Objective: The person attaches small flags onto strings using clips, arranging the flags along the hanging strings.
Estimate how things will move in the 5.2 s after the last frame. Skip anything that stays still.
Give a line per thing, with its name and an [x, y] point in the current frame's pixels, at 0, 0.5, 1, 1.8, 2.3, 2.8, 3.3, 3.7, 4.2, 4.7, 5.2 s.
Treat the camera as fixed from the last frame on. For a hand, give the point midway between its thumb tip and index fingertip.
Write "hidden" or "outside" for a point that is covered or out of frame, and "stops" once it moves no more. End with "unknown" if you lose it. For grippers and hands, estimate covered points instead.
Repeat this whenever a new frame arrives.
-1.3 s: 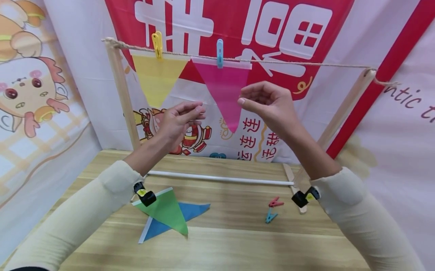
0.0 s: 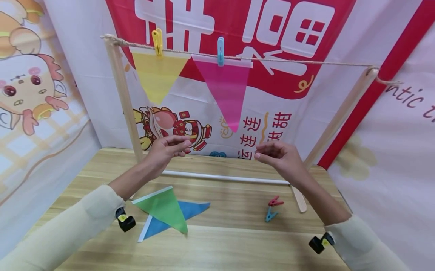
green triangular flag: [164, 208] [164, 208] [164, 208] [164, 208] [165, 207] [164, 208] [166, 207] [168, 209] [171, 204] [176, 201] [184, 192]
red clothespin: [275, 202] [275, 202] [275, 202] [275, 202] [275, 202] [275, 201] [273, 200] [272, 195] [272, 190] [274, 190] [274, 186]
left hand: [187, 139] [181, 150] [178, 164] [166, 182] [156, 192] [149, 192] [151, 193] [157, 191] [160, 185] [163, 183] [174, 174]
right hand: [253, 153] [257, 168] [261, 185] [272, 190] [272, 196] [272, 200] [271, 199] [269, 196] [268, 190] [269, 185] [272, 181]

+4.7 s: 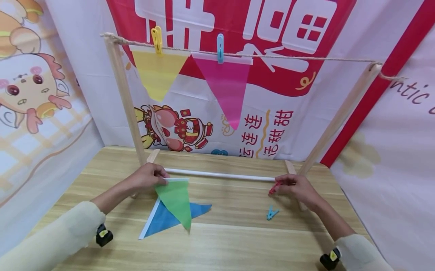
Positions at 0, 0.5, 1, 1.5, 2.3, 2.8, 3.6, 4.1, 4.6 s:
green triangular flag: [177, 199] [184, 190] [193, 186] [205, 180] [220, 176] [231, 163] [242, 144] [245, 134] [251, 127]
red clothespin: [275, 188] [275, 184] [275, 182] [275, 176] [276, 160] [277, 146] [283, 130] [285, 117] [287, 106]
left hand: [165, 181] [175, 172] [188, 166] [196, 161] [212, 155] [220, 141] [227, 121] [230, 109] [236, 101]
right hand: [271, 183] [273, 179] [272, 176] [272, 170] [274, 153] [277, 138] [284, 121] [285, 109] [287, 99]

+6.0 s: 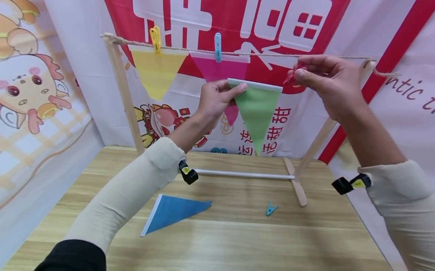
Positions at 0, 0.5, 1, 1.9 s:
green triangular flag: [256, 109] [262, 106] [269, 103] [280, 94]
red clothespin: [292, 75] [292, 68] [287, 55] [280, 41]
left hand: [241, 83] [245, 81] [252, 77] [262, 68]
right hand: [296, 65] [297, 56] [291, 41] [279, 25]

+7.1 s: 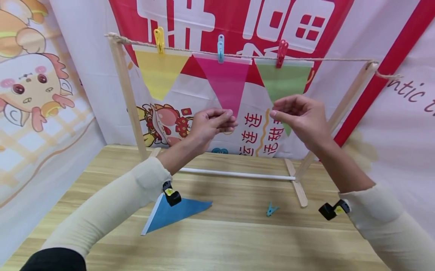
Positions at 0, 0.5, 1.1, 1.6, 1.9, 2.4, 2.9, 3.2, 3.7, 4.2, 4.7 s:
left hand: [229, 112] [215, 123] [191, 145] [180, 155] [175, 161] [169, 173] [162, 188] [156, 194] [155, 204] [160, 201] [166, 198]
right hand: [269, 108] [263, 131] [262, 160] [264, 176] [265, 183] [265, 193] [270, 201] [273, 202] [268, 203] [262, 204] [263, 205]

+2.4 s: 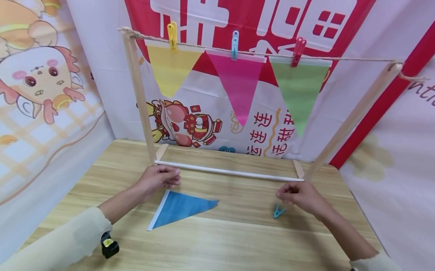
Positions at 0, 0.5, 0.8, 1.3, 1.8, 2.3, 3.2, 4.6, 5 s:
blue triangular flag: [178, 207] [178, 207] [178, 207] [179, 208] [179, 212] [182, 214] [192, 206] [220, 175] [226, 173]
turquoise clothespin: [278, 212] [278, 212] [279, 212] [277, 212] [276, 213] [280, 215] [277, 216] [272, 190] [278, 179]
left hand: [177, 171] [169, 185] [163, 191] [162, 201] [167, 198] [172, 195] [180, 189] [213, 159] [218, 152]
right hand: [274, 195] [278, 203] [281, 205] [276, 205] [270, 205] [271, 207] [268, 206] [270, 183] [276, 172]

